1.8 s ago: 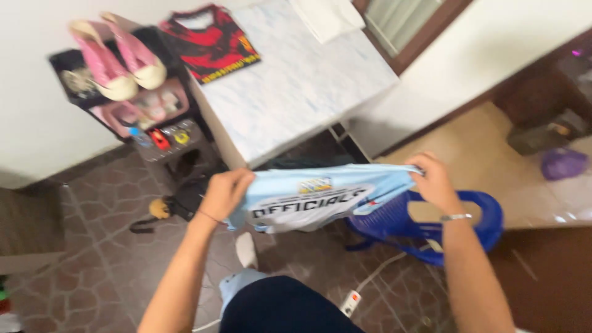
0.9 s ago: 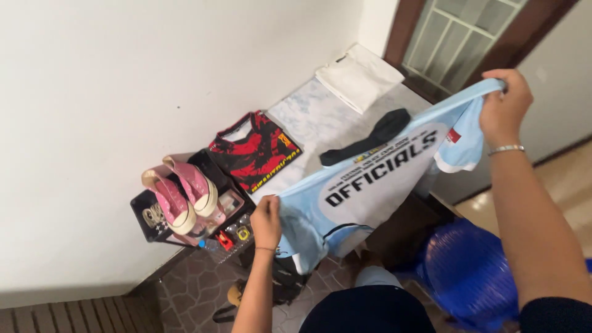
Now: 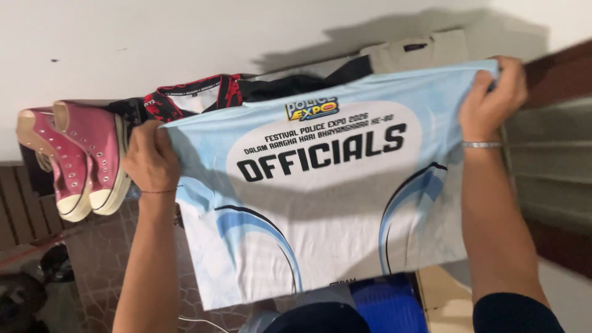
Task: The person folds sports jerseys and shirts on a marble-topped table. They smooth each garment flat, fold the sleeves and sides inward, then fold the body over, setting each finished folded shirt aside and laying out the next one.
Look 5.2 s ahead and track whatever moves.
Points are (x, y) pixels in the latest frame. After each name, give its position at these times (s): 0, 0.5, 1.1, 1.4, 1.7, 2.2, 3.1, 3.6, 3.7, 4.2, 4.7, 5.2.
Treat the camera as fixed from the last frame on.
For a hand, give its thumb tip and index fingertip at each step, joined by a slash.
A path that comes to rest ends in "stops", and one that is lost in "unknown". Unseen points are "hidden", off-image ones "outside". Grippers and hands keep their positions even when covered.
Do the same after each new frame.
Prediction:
light blue and white OFFICIALS jersey: (328, 199) (325, 193) (322, 190) (326, 190) (326, 186) (338, 183) (323, 206) (331, 180) (335, 171) (358, 170) (369, 162) (375, 160)
left hand: (163, 128)/(161, 125) (267, 138)/(267, 123) (228, 288)/(225, 286) (258, 300)/(244, 297) (263, 298)/(255, 290) (267, 306)/(259, 297) (234, 253)/(230, 246) (200, 179)/(195, 181) (191, 179)/(181, 181) (285, 92)/(272, 70) (272, 89)/(270, 75) (281, 52)/(282, 40)
right hand: (480, 74)/(486, 64) (344, 114)/(346, 90) (440, 239)/(443, 235) (414, 269)/(430, 264) (432, 273)/(442, 270) (442, 286)/(450, 276) (288, 295)/(291, 293) (308, 284)/(311, 272) (313, 283)/(315, 273) (355, 264)/(356, 260) (367, 262)/(367, 258) (371, 266)/(373, 265)

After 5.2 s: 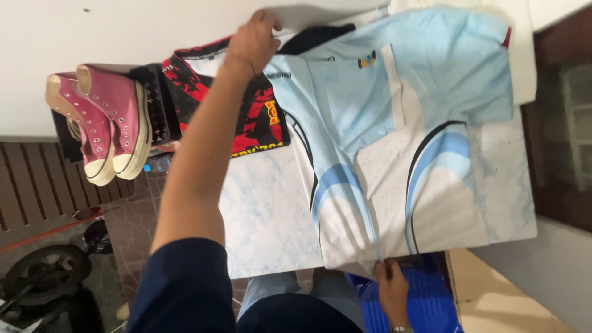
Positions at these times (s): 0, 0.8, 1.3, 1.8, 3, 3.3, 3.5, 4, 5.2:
light blue and white OFFICIALS jersey: (381, 153) (369, 167) (361, 172) (342, 161) (359, 156) (362, 162) (362, 162) (365, 189) (360, 186)
left hand: (276, 39)/(277, 25) (296, 217)/(290, 216) (297, 204)/(291, 207) (279, 204)/(283, 206) (286, 240)/(283, 240) (294, 281)/(292, 287) (315, 284)/(305, 280) (314, 287)/(309, 285) (300, 290)/(288, 267)
right hand: (378, 266)/(381, 265) (353, 200)/(352, 199) (270, 85)/(276, 81) (248, 61)/(260, 57) (301, 133)/(299, 121) (381, 252)/(381, 250) (383, 273)/(390, 269) (369, 287)/(367, 285) (381, 281)/(381, 271)

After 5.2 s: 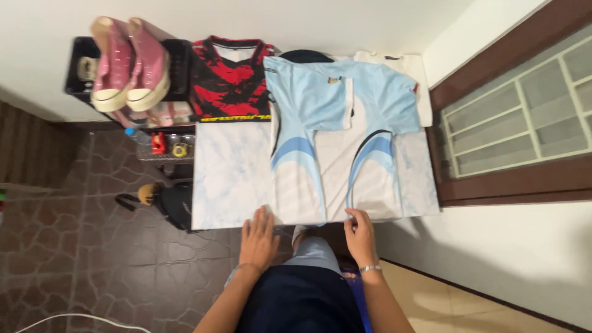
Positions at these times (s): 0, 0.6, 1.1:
left hand: (278, 236)/(270, 212) (350, 156)/(348, 142) (338, 131)/(335, 129)
right hand: (347, 218)/(347, 210) (351, 92)/(349, 83) (338, 90)/(337, 81)

